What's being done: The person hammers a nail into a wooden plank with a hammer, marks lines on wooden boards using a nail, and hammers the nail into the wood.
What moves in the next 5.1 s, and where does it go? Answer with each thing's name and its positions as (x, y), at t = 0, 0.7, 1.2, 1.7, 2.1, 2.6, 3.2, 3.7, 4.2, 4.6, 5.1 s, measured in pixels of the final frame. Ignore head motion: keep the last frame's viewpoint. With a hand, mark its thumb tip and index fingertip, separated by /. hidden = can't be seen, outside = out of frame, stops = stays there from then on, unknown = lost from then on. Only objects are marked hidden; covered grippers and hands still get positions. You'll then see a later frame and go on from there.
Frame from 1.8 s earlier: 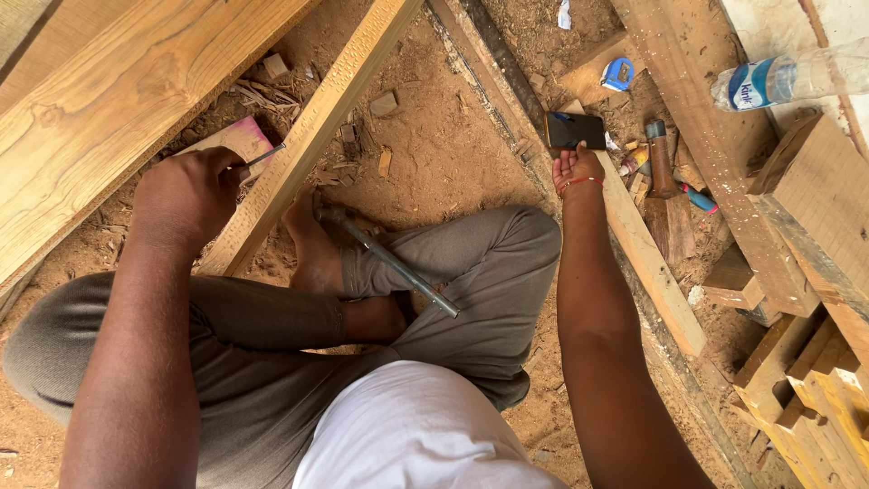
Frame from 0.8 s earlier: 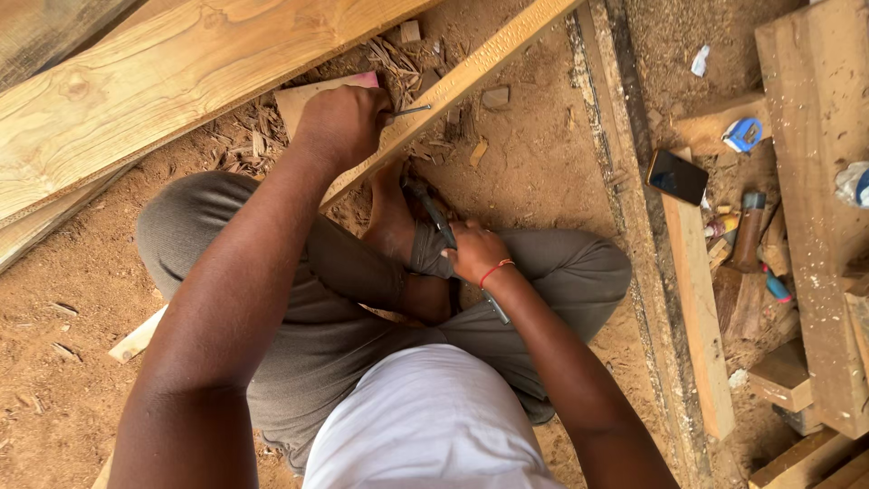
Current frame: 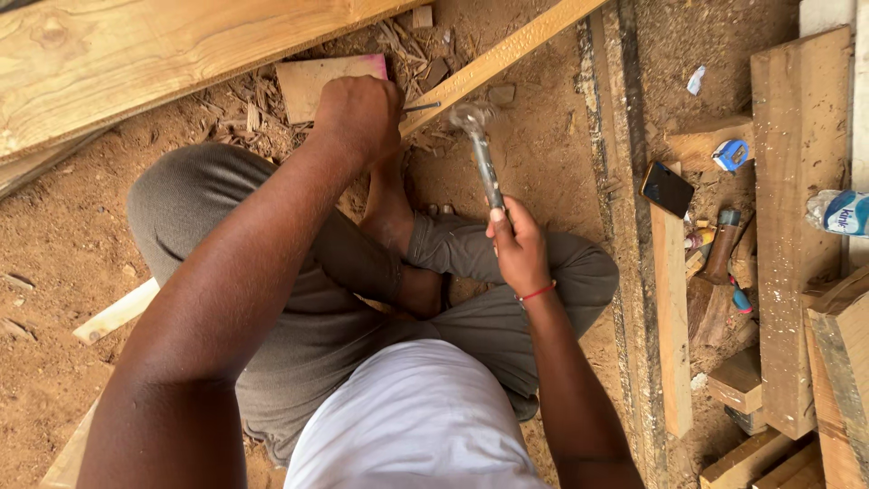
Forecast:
claw hammer: (492, 190) (534, 150) (543, 150) (560, 152) (547, 149) (570, 155) (531, 168) (530, 164) (542, 163) (538, 140) (550, 157)
metal nail: (420, 107) (424, 95) (424, 100) (426, 91) (432, 89) (433, 85) (415, 104) (410, 100) (406, 98) (393, 87) (415, 98)
left hand: (390, 127)/(371, 117) (386, 107)/(379, 107) (394, 110)/(384, 108) (395, 105)/(387, 104) (398, 101)/(393, 102) (394, 101)/(392, 102) (389, 111)/(382, 105) (378, 102)/(371, 105) (372, 102)/(367, 98) (373, 94)/(370, 95) (389, 100)/(381, 103)
right hand: (493, 210)/(486, 198) (529, 196)/(544, 159) (532, 195)/(546, 160) (541, 194)/(553, 160) (537, 190)/(540, 157) (548, 196)/(560, 162) (515, 199)/(516, 166) (517, 203)/(515, 172) (521, 198)/(531, 165) (520, 188)/(519, 153) (523, 196)/(539, 161)

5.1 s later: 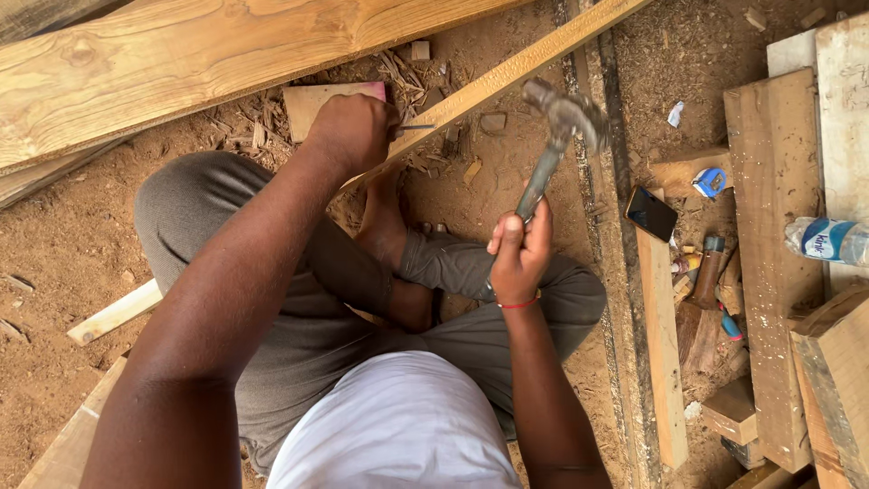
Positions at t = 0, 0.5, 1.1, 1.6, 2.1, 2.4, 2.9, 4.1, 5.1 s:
claw hammer: (538, 182) (521, 183) (464, 191) (459, 199) (464, 190) (497, 192) (478, 196) (467, 184) (506, 182)
metal nail: (414, 128) (412, 125) (402, 133) (401, 140) (404, 136) (394, 139) (392, 136) (380, 127) (383, 135)
left hand: (391, 129)/(383, 131) (380, 132)/(384, 132) (367, 141)/(370, 137) (371, 142)/(375, 142) (366, 142)/(364, 142) (365, 140)/(353, 141) (366, 138)/(350, 140) (362, 136)/(344, 138) (356, 134)/(354, 137)
right hand: (513, 217)/(527, 186) (499, 216)/(507, 188) (458, 220)/(470, 194) (456, 224)/(469, 199) (463, 214)/(474, 189) (482, 223)/(488, 195) (470, 224)/(484, 198) (467, 226)/(470, 197) (492, 224)/(499, 194)

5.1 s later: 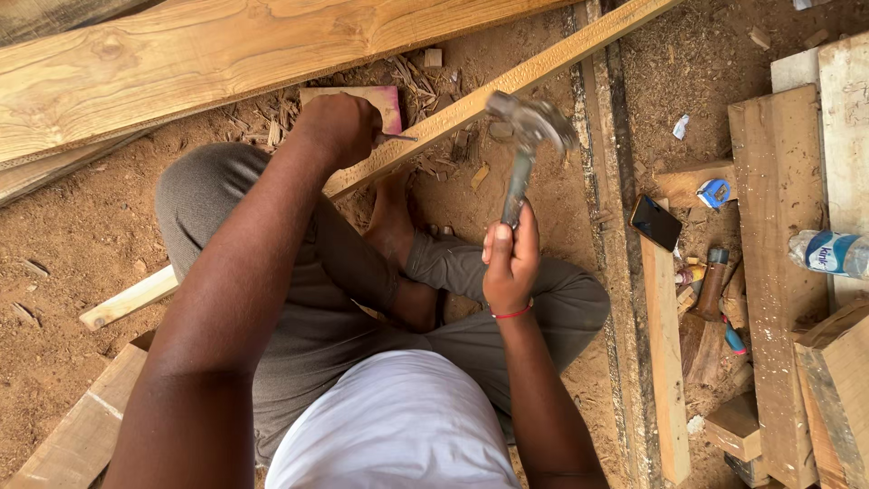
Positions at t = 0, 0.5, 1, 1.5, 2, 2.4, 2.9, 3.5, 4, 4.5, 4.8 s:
claw hammer: (517, 187) (496, 203) (490, 196) (514, 188) (498, 204) (493, 192) (510, 197) (468, 200) (478, 196) (488, 182) (499, 185)
metal nail: (398, 137) (392, 141) (398, 138) (397, 143) (397, 145) (405, 135) (408, 131) (408, 144) (420, 143) (420, 127) (417, 131)
left hand: (371, 134)/(369, 138) (377, 141)/(368, 141) (379, 139)/(371, 139) (378, 141)/(366, 141) (380, 144)/(367, 143) (382, 138)/(374, 137) (380, 133)/(381, 135) (392, 144)/(380, 140) (392, 143)/(392, 143) (389, 129)/(391, 130) (387, 135)/(383, 135)
right hand: (502, 228)/(510, 199) (488, 242)/(498, 211) (481, 236)/(493, 204) (499, 228)/(509, 199) (486, 238)/(496, 208) (487, 233)/(497, 204) (496, 230)/(507, 202) (467, 225)/(480, 201) (479, 226)/(490, 200) (489, 218)/(500, 189) (493, 218)/(507, 190)

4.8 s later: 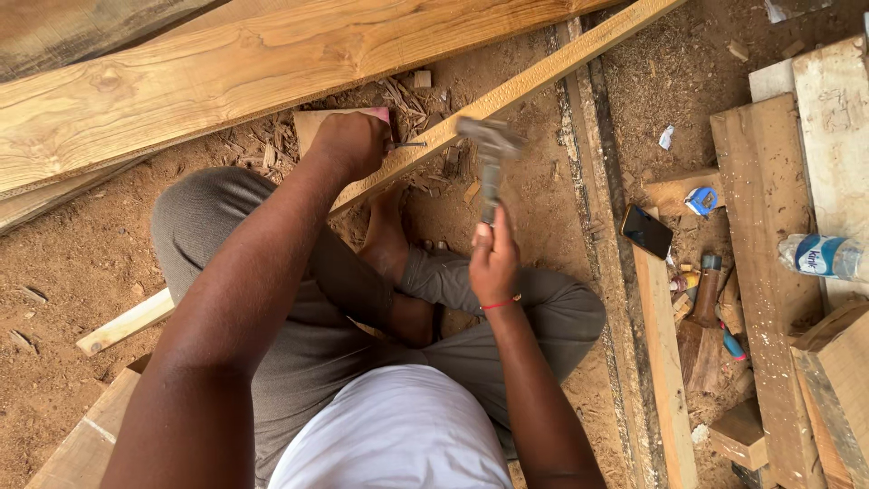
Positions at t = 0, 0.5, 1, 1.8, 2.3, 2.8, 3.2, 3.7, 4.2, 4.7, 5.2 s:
claw hammer: (489, 193) (477, 299) (445, 292) (455, 296) (461, 301) (469, 298) (471, 297) (496, 251) (535, 198) (527, 199) (535, 200)
metal nail: (409, 144) (387, 105) (391, 130) (446, 79) (441, 132) (431, 144) (411, 104) (442, 135) (441, 142) (437, 138) (435, 137)
left hand: (379, 149)/(376, 149) (371, 136)/(371, 117) (382, 151)/(391, 109) (452, 100)/(454, 90) (442, 152)/(436, 130) (424, 162)/(425, 144) (396, 124)/(400, 109) (425, 144)/(430, 139) (417, 151)/(405, 150) (400, 143)/(397, 148) (401, 149)/(394, 150)
right hand: (484, 225)/(496, 197) (467, 300)/(470, 281) (444, 279)/(440, 271) (448, 287)/(455, 272) (453, 290)/(462, 272) (462, 287)/(468, 270) (458, 288)/(475, 266) (482, 270)/(508, 236) (515, 234)/(547, 196) (514, 233)/(542, 196) (517, 233)/(550, 200)

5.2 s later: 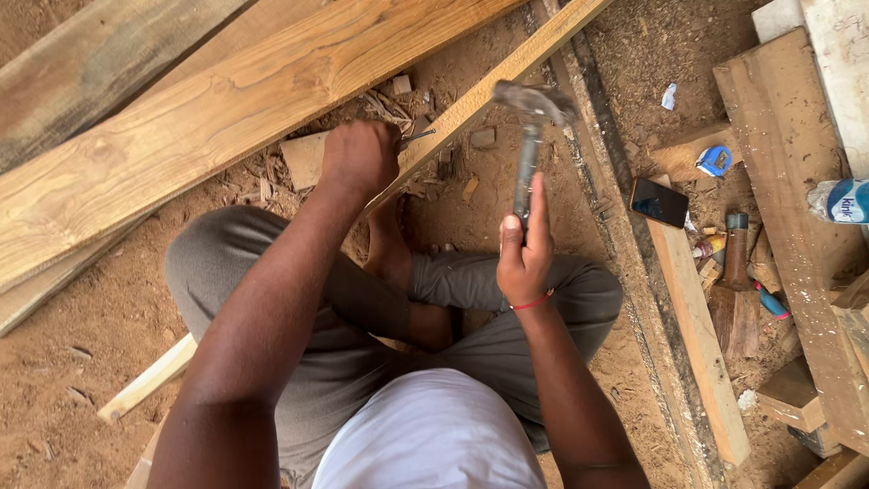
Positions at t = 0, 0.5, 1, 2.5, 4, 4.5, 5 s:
claw hammer: (524, 182) (513, 181) (491, 188) (464, 190) (503, 190) (492, 197) (466, 192)
metal nail: (417, 136) (411, 139) (406, 141) (400, 146) (405, 143) (401, 148) (396, 144)
left hand: (385, 154)/(380, 156) (388, 154)/(377, 156) (376, 155)/(370, 159) (367, 158)/(365, 157) (384, 158)/(371, 164) (370, 151)/(362, 155) (367, 157)/(358, 156)
right hand: (511, 219)/(539, 180) (498, 214)/(526, 177) (480, 212)/(504, 172) (464, 210)/(476, 171) (491, 230)/(509, 194) (482, 222)/(500, 190) (463, 215)/(479, 183)

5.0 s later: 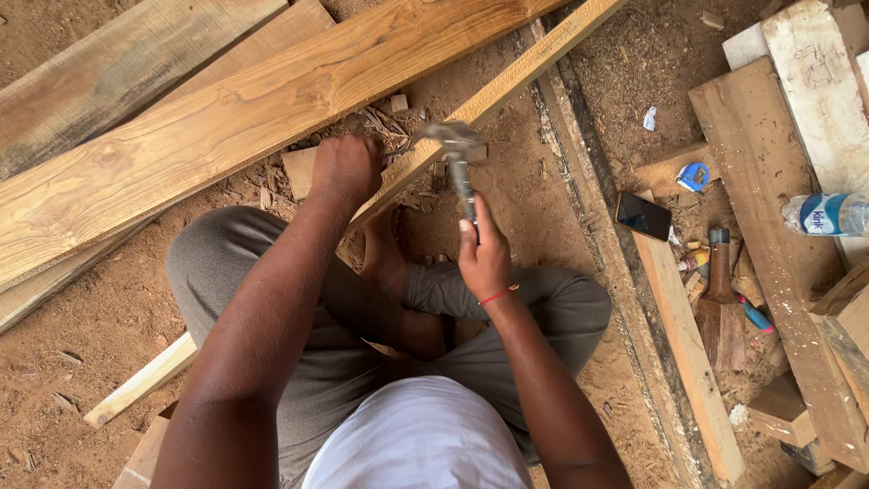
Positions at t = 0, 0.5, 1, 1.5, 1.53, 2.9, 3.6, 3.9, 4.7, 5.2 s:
claw hammer: (466, 198) (461, 200) (469, 202) (484, 193) (491, 191) (501, 180) (485, 185) (481, 188) (498, 303) (469, 303)
metal nail: (398, 152) (405, 156) (411, 160) (413, 151) (417, 147) (409, 135) (421, 143) (419, 148) (329, 133) (71, 360)
left hand: (369, 164)/(361, 164) (374, 164)/(367, 169) (373, 176)/(369, 177) (379, 166)/(368, 174) (382, 163)/(371, 171) (387, 149)/(379, 154) (387, 150)/(379, 162) (384, 155)/(378, 167) (325, 185)/(344, 180) (108, 368)/(101, 367)
right hand: (462, 221)/(478, 190) (463, 223)/(473, 194) (475, 228)/(481, 200) (486, 225)/(494, 195) (489, 225)/(499, 195) (499, 220)/(509, 188) (493, 219)/(501, 180) (482, 222)/(496, 182) (483, 294)/(484, 278) (445, 304)/(450, 276)

